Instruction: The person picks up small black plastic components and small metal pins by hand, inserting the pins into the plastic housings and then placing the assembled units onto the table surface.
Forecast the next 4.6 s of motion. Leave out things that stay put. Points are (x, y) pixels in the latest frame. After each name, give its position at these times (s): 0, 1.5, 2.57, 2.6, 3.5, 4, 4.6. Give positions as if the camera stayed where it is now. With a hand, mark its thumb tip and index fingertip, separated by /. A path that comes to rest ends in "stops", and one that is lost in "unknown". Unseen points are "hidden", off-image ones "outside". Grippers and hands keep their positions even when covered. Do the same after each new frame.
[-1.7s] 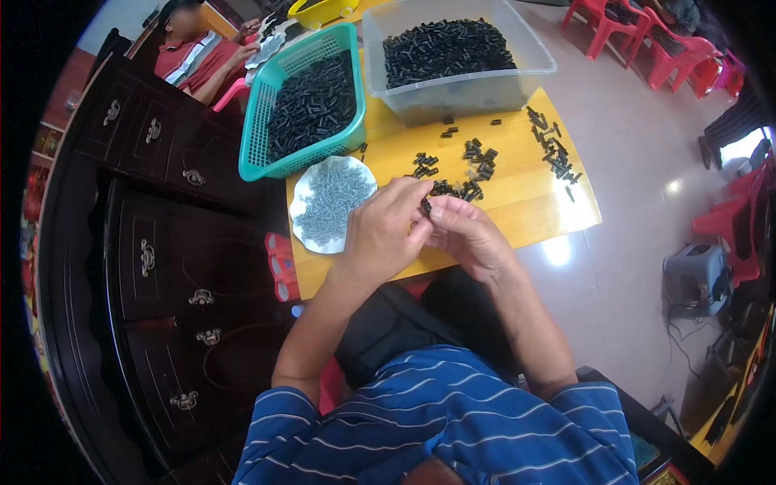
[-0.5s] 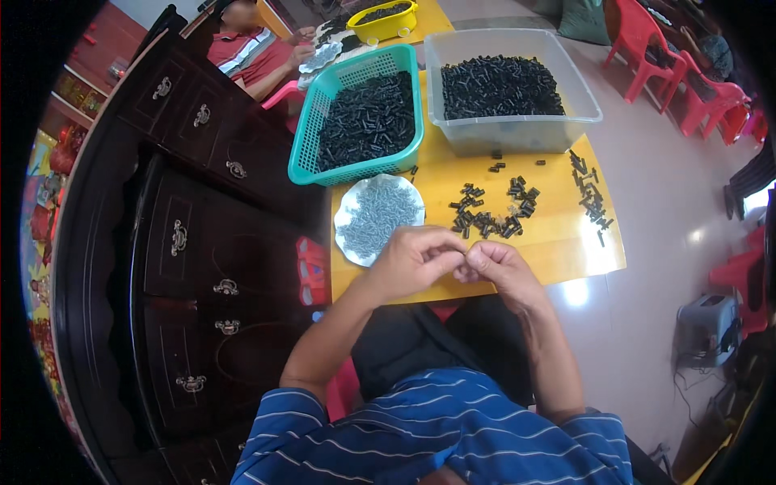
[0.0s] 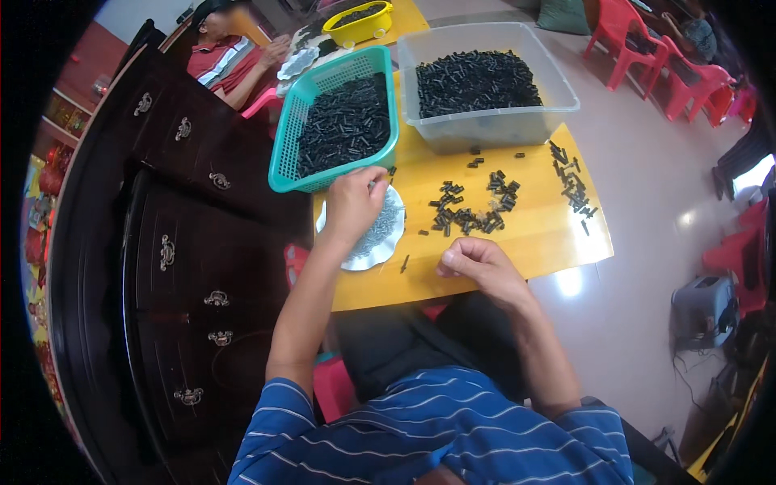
left hand: (382, 179)/(382, 166) (404, 239)/(405, 232) (438, 224)/(440, 212) (445, 222)/(447, 210) (465, 202)/(467, 194) (465, 209)/(468, 199) (471, 210)/(472, 206)
right hand: (446, 251)/(446, 266) (460, 247)/(462, 261) (505, 208)/(498, 222) (510, 204)/(501, 218) (493, 204)/(484, 212) (501, 202)/(494, 200) (545, 197)/(536, 191)

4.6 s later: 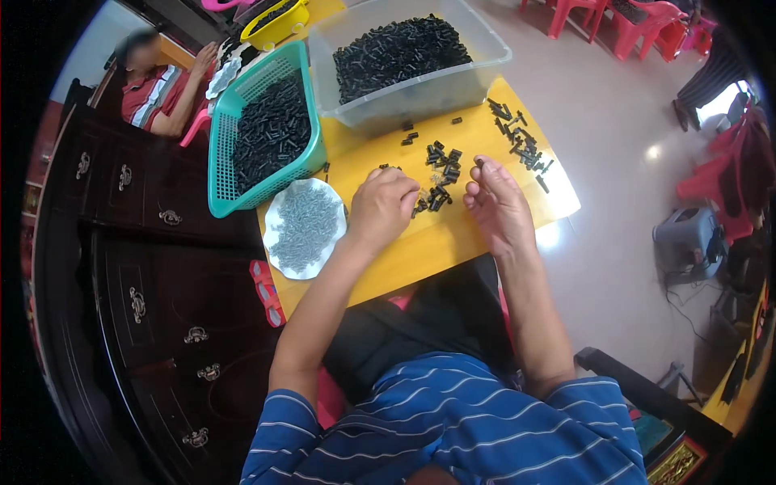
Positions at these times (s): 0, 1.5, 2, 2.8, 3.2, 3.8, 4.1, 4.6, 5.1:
small black plastic housing: (480, 162) (450, 176) (423, 202) (453, 177) (447, 180) (427, 196) (421, 205) (412, 212) (411, 210)
left hand: (413, 190)/(413, 186) (409, 191)/(405, 185) (409, 202)/(402, 201) (414, 213)/(417, 203) (424, 221)/(425, 213) (401, 199)/(402, 190) (408, 204)/(411, 198) (403, 209)/(403, 194) (399, 212)/(398, 177)
right hand: (488, 161)/(478, 156) (460, 172)/(450, 169) (431, 194)/(421, 196) (467, 169)/(450, 169) (460, 170)/(444, 172) (439, 182)/(425, 188) (431, 191)/(421, 196) (418, 201)/(413, 208) (421, 197)/(414, 204)

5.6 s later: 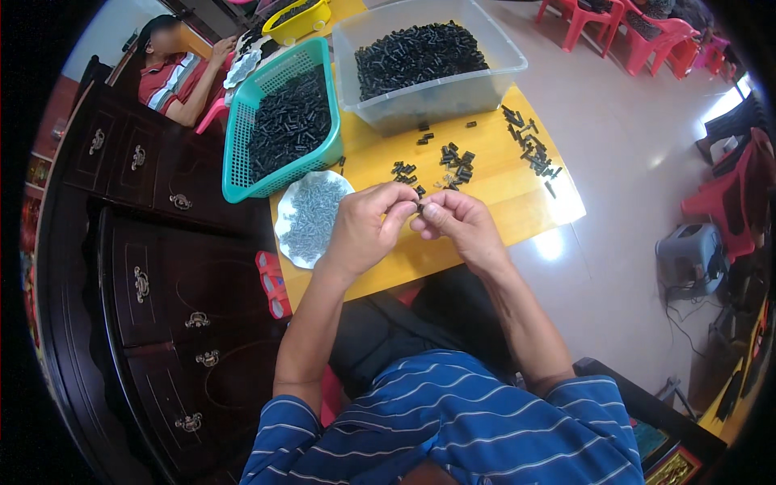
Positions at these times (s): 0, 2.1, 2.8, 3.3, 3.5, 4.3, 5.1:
left hand: (409, 202)/(409, 193) (409, 234)/(415, 221) (380, 203)/(380, 186) (444, 209)/(441, 200) (442, 207)/(436, 204) (409, 228)/(406, 222) (424, 207)/(427, 194)
right hand: (428, 201)/(419, 205) (420, 222)/(421, 240) (402, 278)/(420, 291) (411, 303)/(431, 309) (411, 292)/(427, 302) (424, 256)/(435, 252) (448, 192)/(441, 197)

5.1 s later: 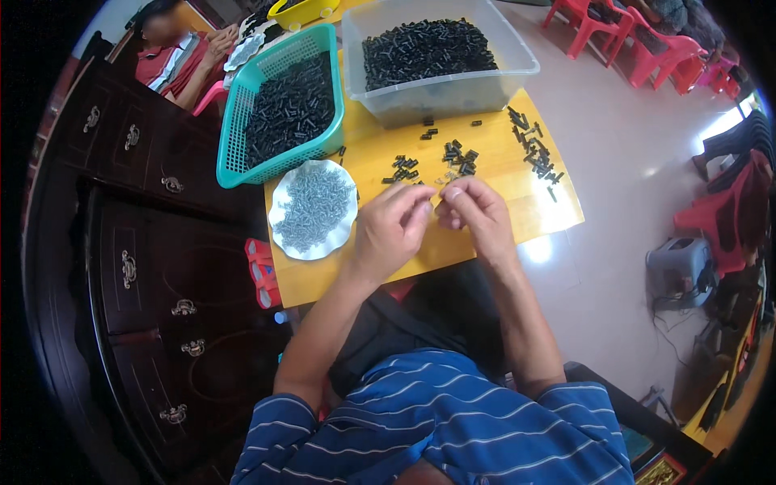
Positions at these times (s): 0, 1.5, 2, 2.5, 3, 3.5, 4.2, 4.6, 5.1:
small black plastic housing: hidden (430, 200) (430, 203) (434, 199) (433, 206) (454, 208) (496, 173) (432, 204) (350, 307)
left hand: (425, 203)/(430, 190) (410, 205)/(409, 199) (413, 204)/(412, 198) (405, 205)/(404, 200) (416, 209)/(416, 205) (436, 217)/(433, 203) (457, 224)/(454, 216) (380, 256)/(376, 250) (328, 327)/(318, 321)
right hand: (451, 189)/(443, 194) (443, 197)/(436, 191) (440, 203)/(436, 197) (439, 200)/(433, 193) (444, 198)/(438, 195) (465, 197)/(459, 195) (511, 172)/(499, 163) (439, 197)/(433, 194) (355, 298)/(355, 299)

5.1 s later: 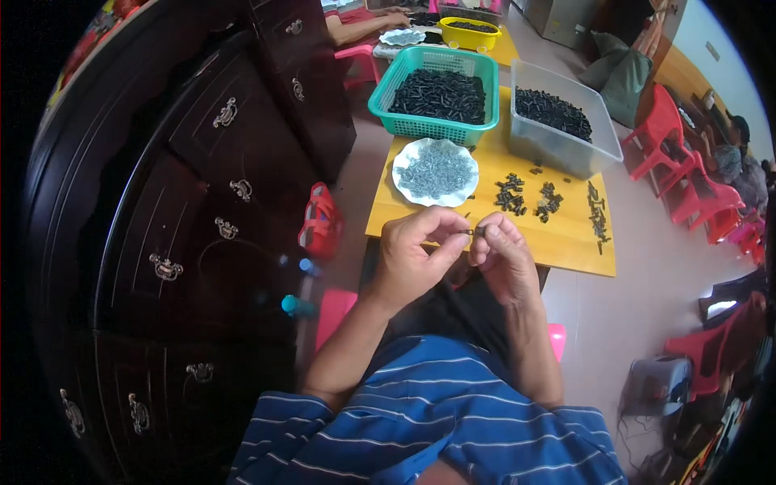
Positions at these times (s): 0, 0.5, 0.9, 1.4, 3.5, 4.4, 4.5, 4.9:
small black plastic housing: (479, 232) (461, 249) (435, 247) (427, 232) hidden hidden hidden hidden
left hand: (463, 233)/(463, 222) (446, 250)/(448, 243) (431, 248)/(437, 232) (423, 239)/(430, 213) (416, 308)/(414, 303) unknown
right hand: (492, 223)/(485, 228) (472, 237)/(469, 244) (447, 249)/(440, 250) (438, 228)/(429, 232) (597, 165)/(609, 242) unknown

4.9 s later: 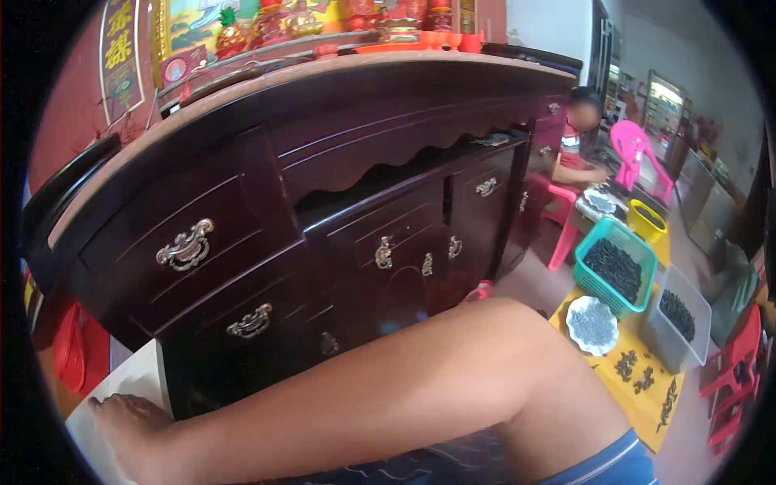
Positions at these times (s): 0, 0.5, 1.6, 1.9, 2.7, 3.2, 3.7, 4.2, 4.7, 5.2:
small clear plastic cup of tea: hidden (213, 455) outside hidden hidden hidden hidden hidden hidden hidden
right hand: (92, 386)/(114, 411) (232, 480)/(170, 424) unknown

